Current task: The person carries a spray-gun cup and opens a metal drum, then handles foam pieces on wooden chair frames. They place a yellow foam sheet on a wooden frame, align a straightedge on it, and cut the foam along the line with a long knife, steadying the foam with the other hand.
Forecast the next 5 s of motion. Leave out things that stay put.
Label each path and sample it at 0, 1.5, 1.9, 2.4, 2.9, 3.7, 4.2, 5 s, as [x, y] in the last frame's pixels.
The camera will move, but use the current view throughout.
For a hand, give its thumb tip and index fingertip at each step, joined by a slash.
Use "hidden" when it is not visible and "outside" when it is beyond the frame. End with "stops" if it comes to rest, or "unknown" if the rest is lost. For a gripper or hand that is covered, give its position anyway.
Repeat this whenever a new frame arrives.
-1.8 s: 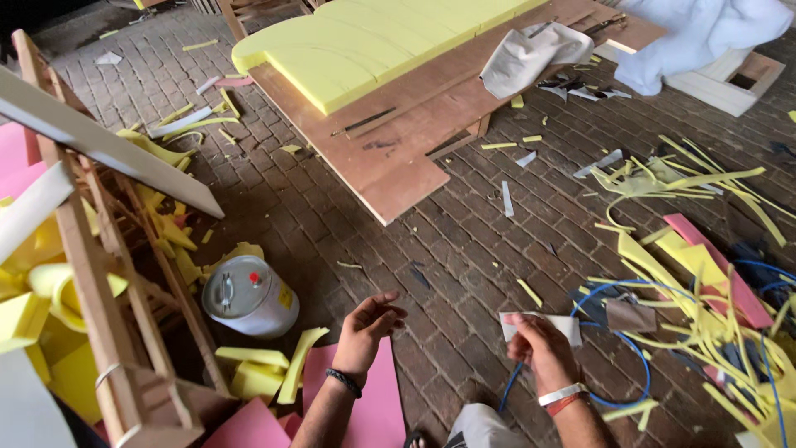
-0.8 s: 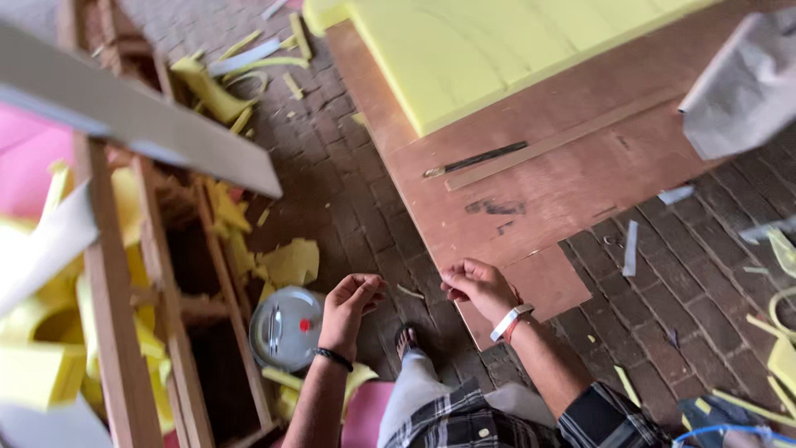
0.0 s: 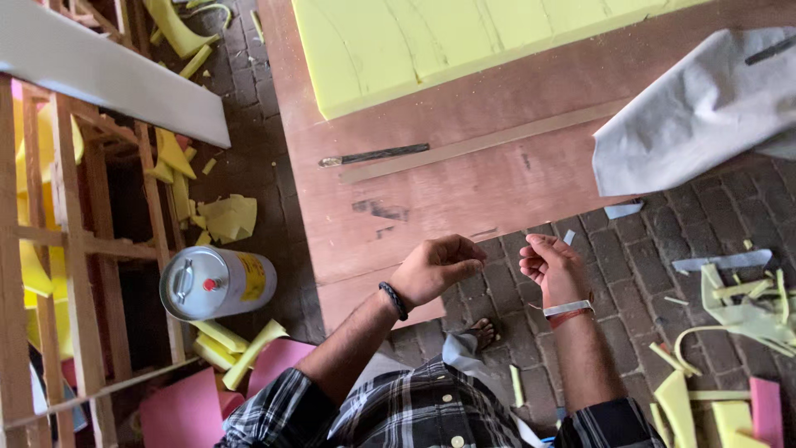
long flat metal blade knife: [779, 49] outside [750, 11] [459, 230] [311, 339] outside [14, 156] outside
left hand: [475, 266]/[481, 258] [650, 131]/[643, 135] [605, 153]/[593, 156] [457, 308]/[447, 298] [327, 378]/[324, 364] [143, 289]/[145, 287] [150, 196]/[151, 195] [113, 6]/[121, 6]
right hand: [534, 239]/[529, 239] [712, 78]/[723, 87] [658, 72]/[669, 72] [450, 201]/[455, 213] [293, 248]/[296, 259] [163, 299]/[165, 305] [181, 207]/[177, 211] [171, 9]/[175, 6]

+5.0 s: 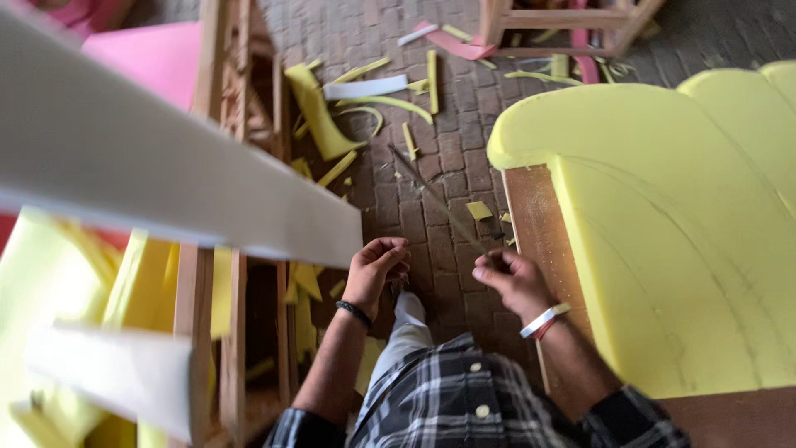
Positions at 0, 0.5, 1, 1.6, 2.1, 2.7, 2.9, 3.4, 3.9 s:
long flat metal blade knife: [445, 209] [534, 131] outside outside outside outside outside outside outside
left hand: [399, 248]/[403, 244] [428, 154]/[432, 156] [429, 40]/[433, 43] outside outside outside outside outside outside
right hand: [475, 268]/[477, 262] [529, 187]/[527, 183] [525, 56]/[527, 49] outside outside outside outside outside outside

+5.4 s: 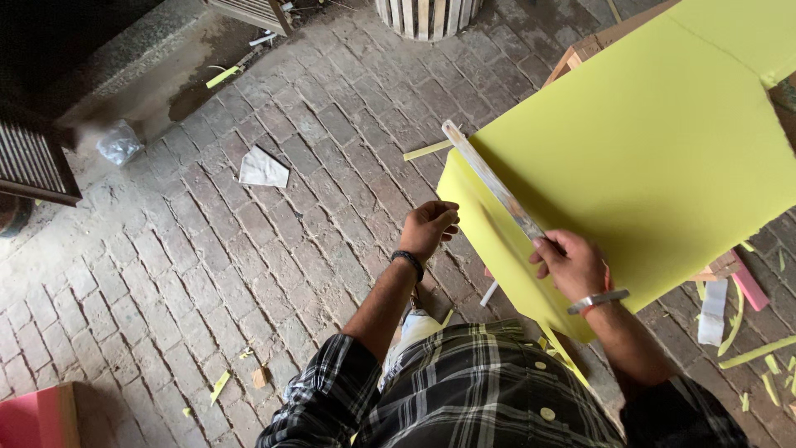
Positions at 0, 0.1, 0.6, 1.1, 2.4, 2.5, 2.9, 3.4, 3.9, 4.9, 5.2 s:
long flat metal blade knife: [500, 188] [488, 177] [483, 175] [483, 181] [557, 184] [572, 182] [579, 208] [562, 202] [547, 186] [545, 207] [542, 210]
left hand: [453, 212]/[456, 209] [457, 213]/[460, 210] [454, 220]/[457, 216] [461, 234]/[464, 231] [504, 263]/[502, 271] [501, 263]/[501, 270] [493, 259]/[488, 271] [540, 294]/[519, 311] [562, 310]/[540, 324] [520, 240]/[487, 234] [526, 243]/[491, 240]
right hand: [535, 241]/[533, 242] [523, 229]/[521, 231] [521, 226]/[520, 225] [520, 234]/[522, 232] [572, 256]/[566, 264] [578, 264]/[574, 270] [577, 284]/[576, 285] [569, 273]/[569, 275] [567, 260]/[566, 259] [594, 247]/[577, 258] [589, 252]/[579, 262]

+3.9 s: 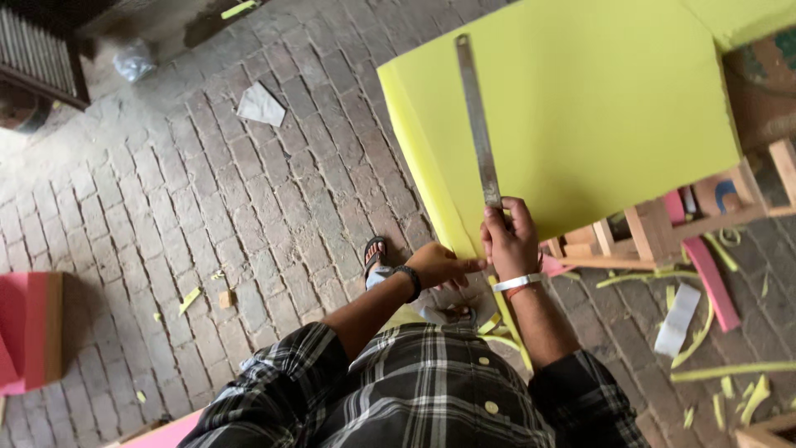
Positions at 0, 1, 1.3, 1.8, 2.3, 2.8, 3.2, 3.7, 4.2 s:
long flat metal blade knife: [479, 131] [481, 157] [479, 161] [476, 149] [497, 91] [538, 123] [552, 132] [472, 307] [303, 266]
left hand: [481, 266]/[463, 280] [452, 189]/[429, 183] [455, 190]/[430, 189] [448, 187]/[425, 181] [388, 150]/[388, 141] [385, 147]/[409, 127] [387, 147]/[413, 136] [433, 138]/[451, 138] [399, 177]/[450, 186]
right hand: [487, 210]/[489, 211] [518, 202]/[502, 213] [513, 208]/[504, 218] [494, 211]/[497, 209] [471, 177]/[477, 182] [505, 176]/[475, 175] [496, 195]/[473, 177] [392, 263]/[396, 262] [285, 194]/[292, 195]

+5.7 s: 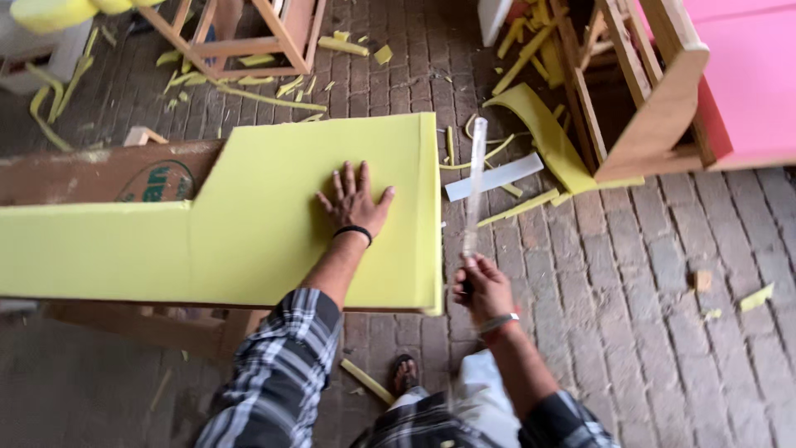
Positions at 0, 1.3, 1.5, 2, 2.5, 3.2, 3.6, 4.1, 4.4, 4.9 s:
long flat metal blade knife: [474, 199] [422, 155] [421, 144] [447, 150] [394, 155] [399, 149] [404, 144] [421, 130] [426, 132] [423, 182]
left hand: [393, 192]/[363, 161] [374, 193]/[341, 166] unknown
right hand: [470, 262]/[463, 257] [426, 207]/[427, 193] [425, 195]/[426, 180] [445, 206]/[447, 190] [406, 203]/[400, 197] [413, 198]/[409, 192] [418, 193]/[417, 186] [440, 182]/[442, 175] [445, 186]/[446, 180] [440, 251]/[441, 235]

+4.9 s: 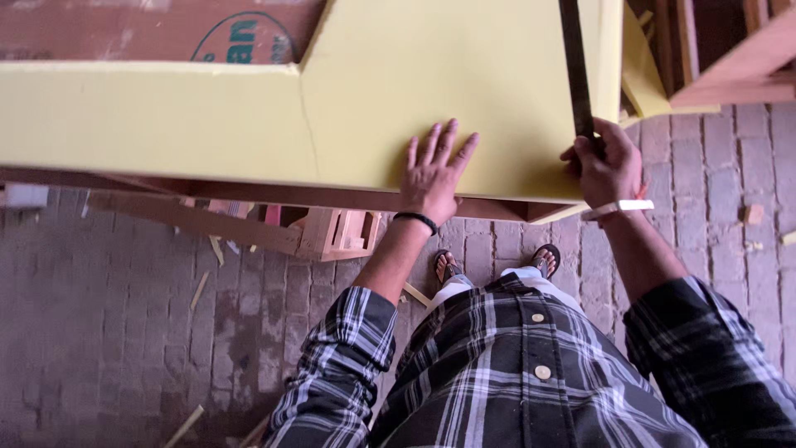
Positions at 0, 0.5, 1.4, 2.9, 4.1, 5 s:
long flat metal blade knife: [576, 56] [623, 79] [724, 180] [687, 89] outside [510, 0]
left hand: [451, 196]/[475, 134] [486, 187]/[464, 123] [536, 234]/[510, 197] [565, 85]/[535, 11] outside [434, 46]/[384, 36]
right hand: [578, 143]/[580, 125] [615, 167]/[612, 150] [668, 255]/[675, 248] [660, 167]/[666, 159] [675, 60]/[672, 53] [575, 61]/[563, 58]

